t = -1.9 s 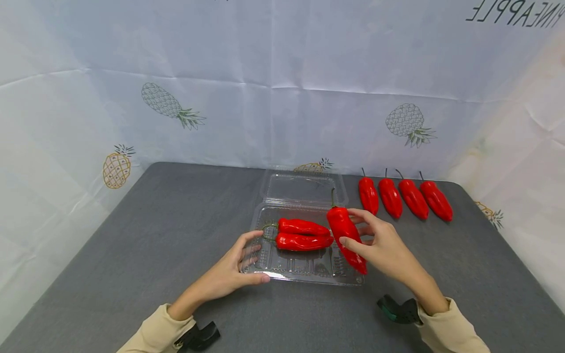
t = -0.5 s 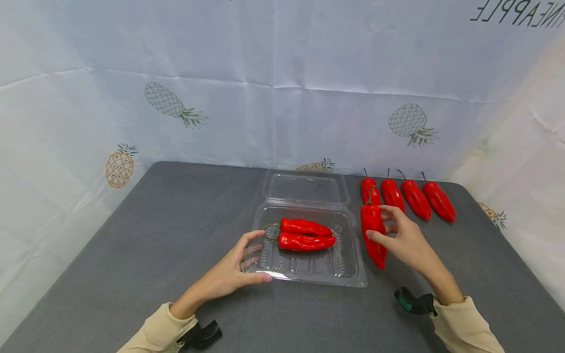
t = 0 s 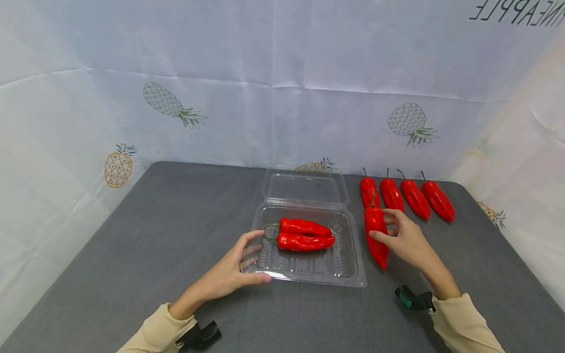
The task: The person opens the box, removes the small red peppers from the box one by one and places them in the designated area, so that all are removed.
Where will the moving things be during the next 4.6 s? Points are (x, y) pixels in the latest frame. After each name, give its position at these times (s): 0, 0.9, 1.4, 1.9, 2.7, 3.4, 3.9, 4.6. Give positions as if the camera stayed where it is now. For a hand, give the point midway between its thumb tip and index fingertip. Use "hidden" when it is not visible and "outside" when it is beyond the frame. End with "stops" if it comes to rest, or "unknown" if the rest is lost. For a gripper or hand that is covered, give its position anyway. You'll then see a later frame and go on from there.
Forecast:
red pepper: (377, 235) (378, 236) (380, 238) (381, 242) (382, 246) stops
right hand: (379, 223) (384, 228) (385, 230) (386, 234) (386, 235) (389, 231) (389, 228) (378, 225)

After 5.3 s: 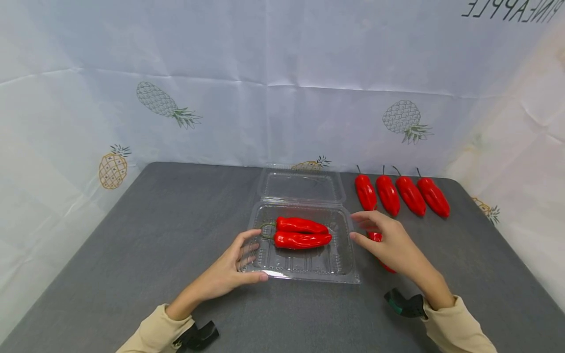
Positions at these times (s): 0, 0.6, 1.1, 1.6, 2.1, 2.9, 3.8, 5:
red pepper: (301, 240) (301, 240) (301, 240) (301, 240) (301, 240) (297, 248) (297, 252) (304, 245)
right hand: (354, 228) (332, 235) (318, 238) (309, 240) (304, 242) (299, 251) (294, 255) (302, 245)

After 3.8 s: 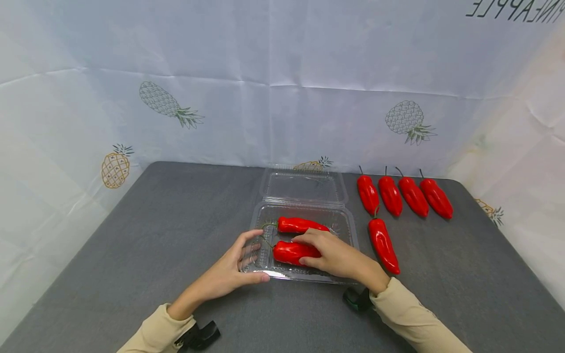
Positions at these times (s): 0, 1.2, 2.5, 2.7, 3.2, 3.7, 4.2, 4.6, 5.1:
red pepper: (298, 253) (306, 245) (330, 229) (335, 227) (346, 228) (361, 224) (374, 222) (389, 220) (401, 222)
right hand: (296, 256) (303, 246) (330, 229) (335, 226) (349, 223) (363, 217) (375, 216) (390, 213) (403, 213)

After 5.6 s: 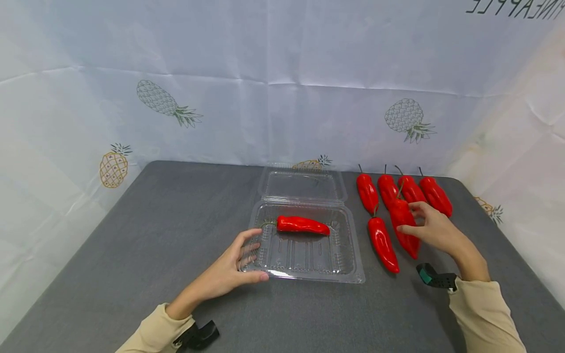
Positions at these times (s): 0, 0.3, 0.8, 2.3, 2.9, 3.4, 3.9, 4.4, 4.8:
red pepper: (405, 227) (407, 230) (408, 235) (407, 240) stops
right hand: (407, 219) (410, 224) (411, 229) (409, 230) (410, 227) (408, 222) (401, 220) (392, 219) (383, 221)

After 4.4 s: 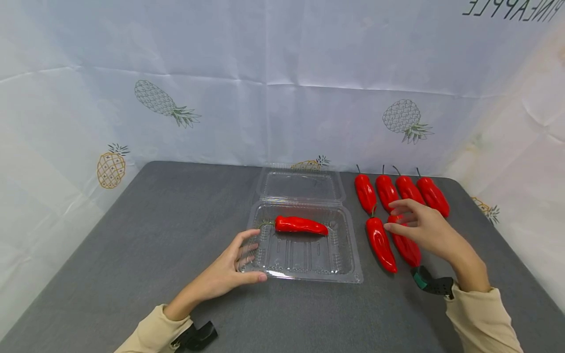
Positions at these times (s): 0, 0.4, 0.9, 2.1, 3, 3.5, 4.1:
right hand: (390, 219) (380, 221) (366, 224) (332, 235) (312, 236) (304, 234) (302, 234)

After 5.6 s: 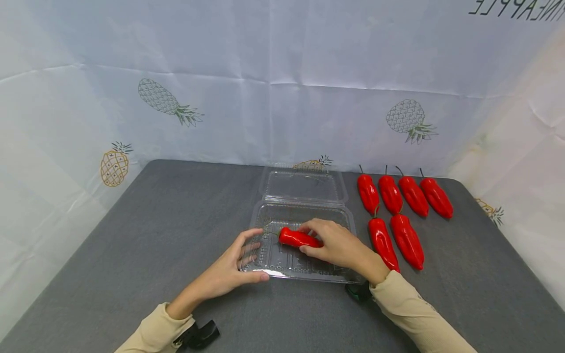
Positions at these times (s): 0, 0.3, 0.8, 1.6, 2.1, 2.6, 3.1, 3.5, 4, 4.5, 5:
red pepper: (303, 240) (304, 241) (305, 245) (305, 238) (309, 235) (316, 232) (326, 225) (338, 222) (352, 219) (376, 212) (393, 208)
right hand: (300, 243) (301, 243) (302, 249) (300, 242) (305, 239) (314, 237) (325, 227) (336, 222) (349, 217) (377, 210) (394, 208)

